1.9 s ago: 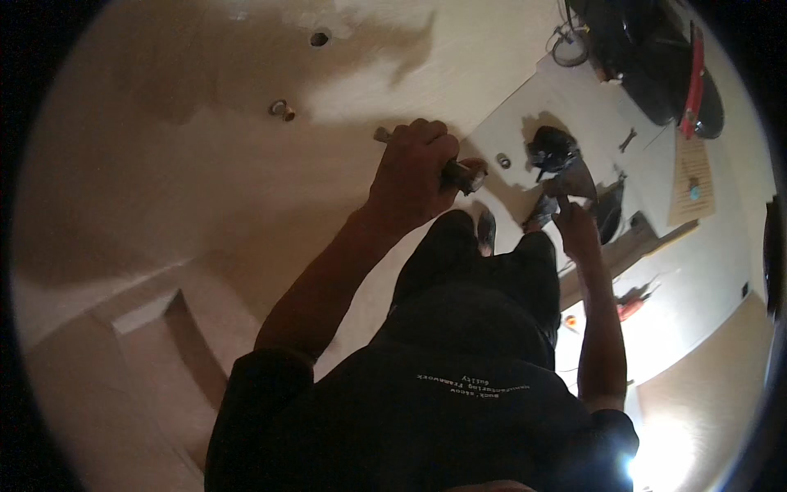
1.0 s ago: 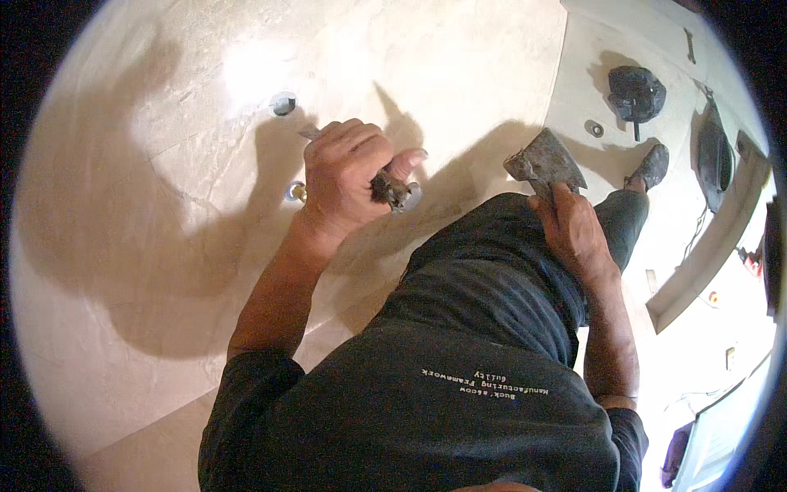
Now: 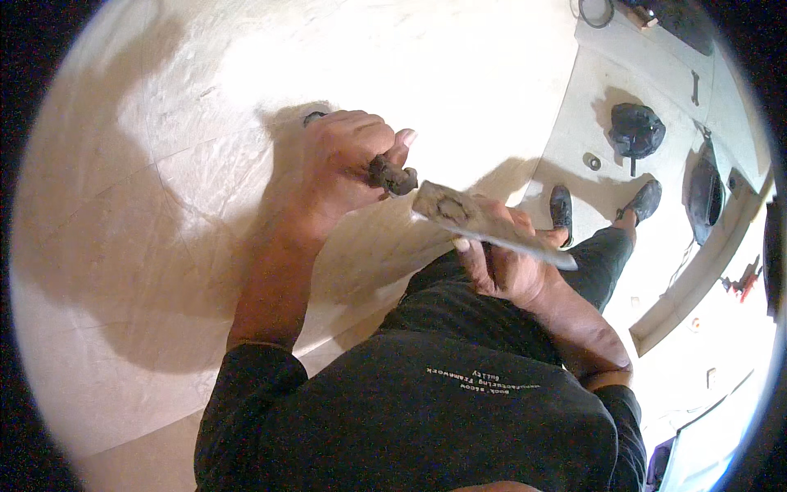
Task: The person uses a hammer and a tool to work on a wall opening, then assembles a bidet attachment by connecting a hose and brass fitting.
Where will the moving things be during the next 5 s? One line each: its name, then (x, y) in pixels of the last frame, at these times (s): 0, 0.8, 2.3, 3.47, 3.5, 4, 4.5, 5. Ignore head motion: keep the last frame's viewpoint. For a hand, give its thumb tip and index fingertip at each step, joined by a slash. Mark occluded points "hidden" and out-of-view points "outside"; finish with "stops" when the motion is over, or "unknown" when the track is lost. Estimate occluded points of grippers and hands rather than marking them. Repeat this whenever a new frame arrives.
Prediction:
steel chisel with mushroomed head: (382, 172) (403, 185) (403, 132) (406, 108) (406, 108) (402, 85) (403, 80) (405, 66)
hatchet with wooden handle: (492, 230) (520, 234) (490, 202) (544, 162) (542, 159) (501, 95) (519, 74) (510, 65)
left hand: (409, 140)/(375, 157) (429, 152)/(397, 169) (418, 116)/(395, 118) (403, 110)/(401, 87) (404, 110)/(401, 87) (400, 94)/(396, 70) (401, 89)/(397, 65) (398, 83)/(394, 69)
right hand: (452, 239)/(457, 208) (471, 241)/(474, 215) (439, 221)/(451, 207) (490, 189)/(483, 190) (488, 187)/(481, 189) (466, 127)/(479, 145) (483, 107)/(491, 123) (473, 95)/(478, 108)

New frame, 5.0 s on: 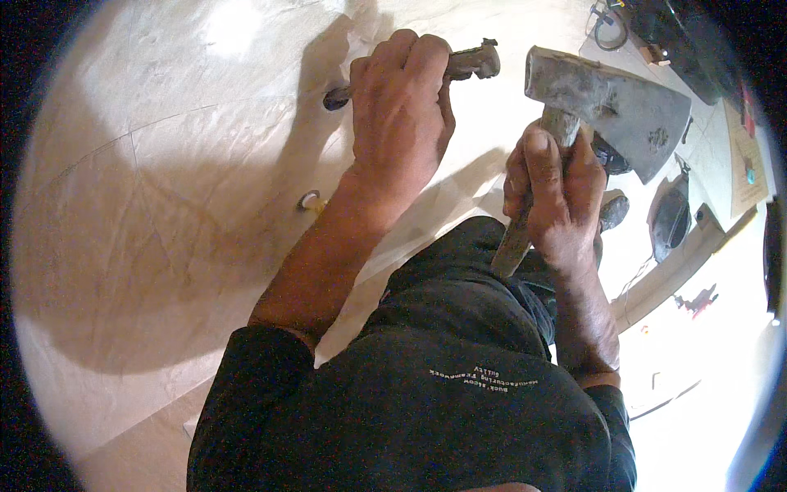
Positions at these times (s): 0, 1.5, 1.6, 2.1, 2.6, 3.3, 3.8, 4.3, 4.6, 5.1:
steel chisel with mushroomed head: (453, 66) (445, 129) (445, 125) (450, 114) (436, 120) (431, 123) (429, 157) (432, 162) (441, 159) (445, 148)
hatchet with wooden handle: (575, 113) (574, 209) (594, 224) (581, 177) (560, 167) (574, 176) (572, 194) (554, 212) (574, 224) (535, 201)
left hand: (437, 81)/(441, 67) (461, 122)/(439, 122) (458, 116)/(440, 114) (463, 115)/(454, 99) (441, 119)/(435, 106) (441, 117)/(431, 111) (469, 138)/(422, 144) (464, 137)/(428, 146) (467, 127)/(426, 143) (466, 122)/(433, 134)
right hand: (534, 131)/(527, 139) (513, 217)/(512, 221) (533, 219)/(524, 217) (515, 196)/(520, 180) (486, 208)/(493, 193) (508, 205)/(504, 216) (506, 215)/(516, 215) (490, 226)/(494, 211) (519, 228)/(508, 223) (478, 218)/(482, 205)

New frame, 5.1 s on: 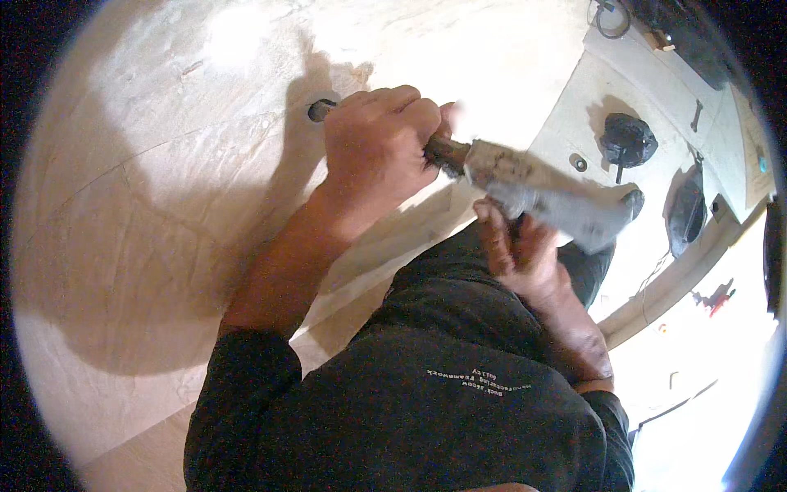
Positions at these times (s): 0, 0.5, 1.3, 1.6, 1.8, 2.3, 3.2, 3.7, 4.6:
steel chisel with mushroomed head: (434, 149) (431, 107) (432, 135) (417, 162) (415, 165) (407, 181) (405, 234) (374, 181) (406, 188)
hatchet with wooden handle: (536, 199) (627, 244) (581, 207) (568, 266) (545, 249) (569, 270) (602, 256) (605, 224) (599, 250)
left hand: (455, 119)/(421, 135) (441, 103)/(416, 95) (455, 117)/(421, 124) (452, 130)/(407, 143) (445, 131)/(408, 146) (448, 142)/(404, 152) (401, 229)/(378, 180) (357, 180)/(347, 150) (449, 164)/(409, 158)
right hand: (477, 220)/(480, 206) (530, 235)/(528, 220) (501, 214)/(508, 192) (506, 240)/(506, 225) (465, 236)/(469, 215) (474, 241)/(478, 226) (570, 251)/(561, 271) (573, 230)/(566, 239) (565, 246)/(557, 245)

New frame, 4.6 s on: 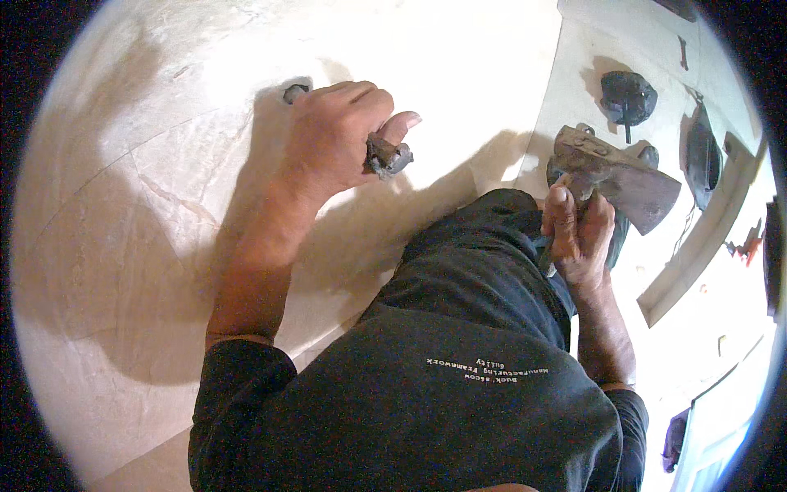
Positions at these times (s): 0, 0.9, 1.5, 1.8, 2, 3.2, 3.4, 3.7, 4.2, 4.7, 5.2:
steel chisel with mushroomed head: (379, 150) (394, 138) (397, 123) (374, 126) (378, 122) (392, 110) (390, 110) (388, 103) (386, 112) (396, 138) (403, 113)
hatchet with wooden handle: (600, 181) (507, 175) (491, 124) (524, 155) (483, 158) (527, 172) (546, 167) (501, 137) (538, 158) (557, 185) (552, 151)
left hand: (414, 120)/(376, 122) (413, 101)/(390, 106) (411, 91)/(392, 96) (402, 89)/(374, 103) (402, 83)/(375, 99) (407, 89)/(388, 88) (407, 87)/(387, 87) (403, 81)/(383, 82) (401, 85)/(379, 93) (413, 98)/(377, 111) (427, 100)/(383, 99)
right hand: (560, 182)/(556, 189) (460, 186)/(462, 174) (458, 154)/(463, 160) (469, 172)/(469, 178) (453, 170)/(459, 175) (454, 182)/(455, 170) (458, 181)/(460, 164) (455, 168)/(462, 169) (463, 168)/(466, 171) (464, 180)/(466, 173) (492, 171)/(484, 163)

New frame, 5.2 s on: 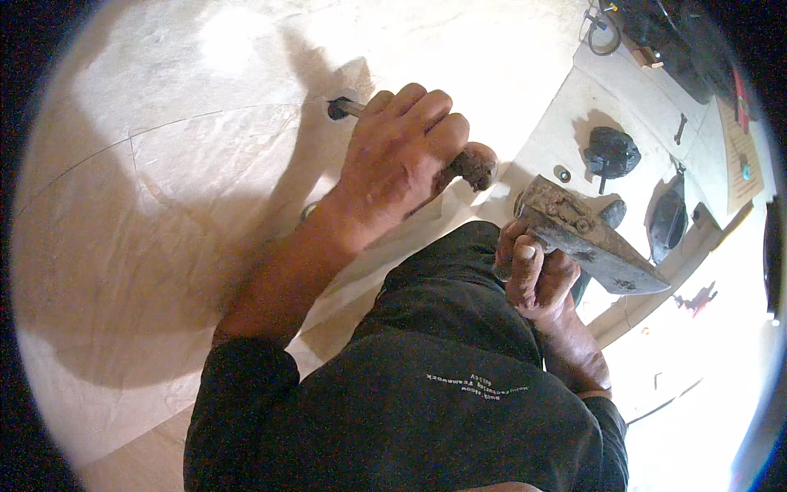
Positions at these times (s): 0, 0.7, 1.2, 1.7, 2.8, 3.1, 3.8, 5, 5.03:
steel chisel with mushroomed head: (455, 160) (454, 177) (387, 228) (329, 174) (346, 167) (386, 197) (439, 175) stops
hatchet with wooden handle: (578, 240) (579, 245) (643, 265) (630, 244) (607, 229) (608, 226) (595, 248) (564, 250) (561, 251)
left hand: (477, 151)/(445, 143) (484, 162)/(453, 155) (375, 231)/(385, 168) (307, 193)/(306, 116) (327, 166)/(317, 104) (372, 199)/(380, 168) (465, 158)/(435, 152) (465, 165)/(450, 158) (462, 165)/(447, 158)
right hand: (526, 242)/(518, 231) (537, 247)/(532, 242) (637, 250)/(623, 250) (618, 242)/(606, 247) (580, 241)/(585, 242) (577, 248)/(576, 248) (557, 259)/(546, 259) (525, 257)/(520, 233) (522, 263)/(519, 243)

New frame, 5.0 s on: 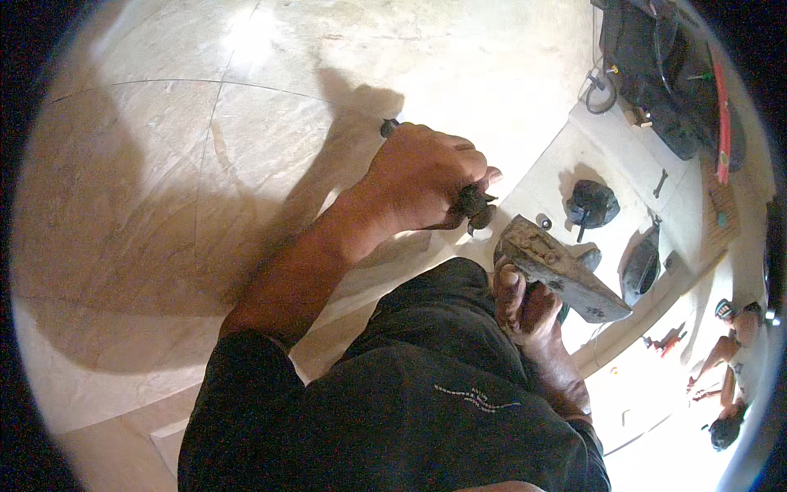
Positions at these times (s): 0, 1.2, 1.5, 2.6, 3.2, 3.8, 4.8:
steel chisel with mushroomed head: (467, 199) (469, 197) (468, 200) (521, 264) (622, 316) (627, 378) (613, 353)
hatchet with wooden handle: (553, 271) (558, 257) (565, 270) (627, 311) (638, 339) (618, 397) (600, 354)
left hand: (484, 191)/(471, 184) (483, 191)/(466, 183) (486, 190)/(469, 181) (563, 265)/(549, 271) (617, 299)/(626, 259) (532, 296)/(518, 296) (560, 302)/(567, 282)
right hand: (521, 278)/(517, 264) (511, 269)/(514, 258) (512, 260)/(509, 256) (568, 290)/(577, 270) (607, 339)/(621, 329) (621, 384)/(616, 385) (612, 353)/(606, 353)

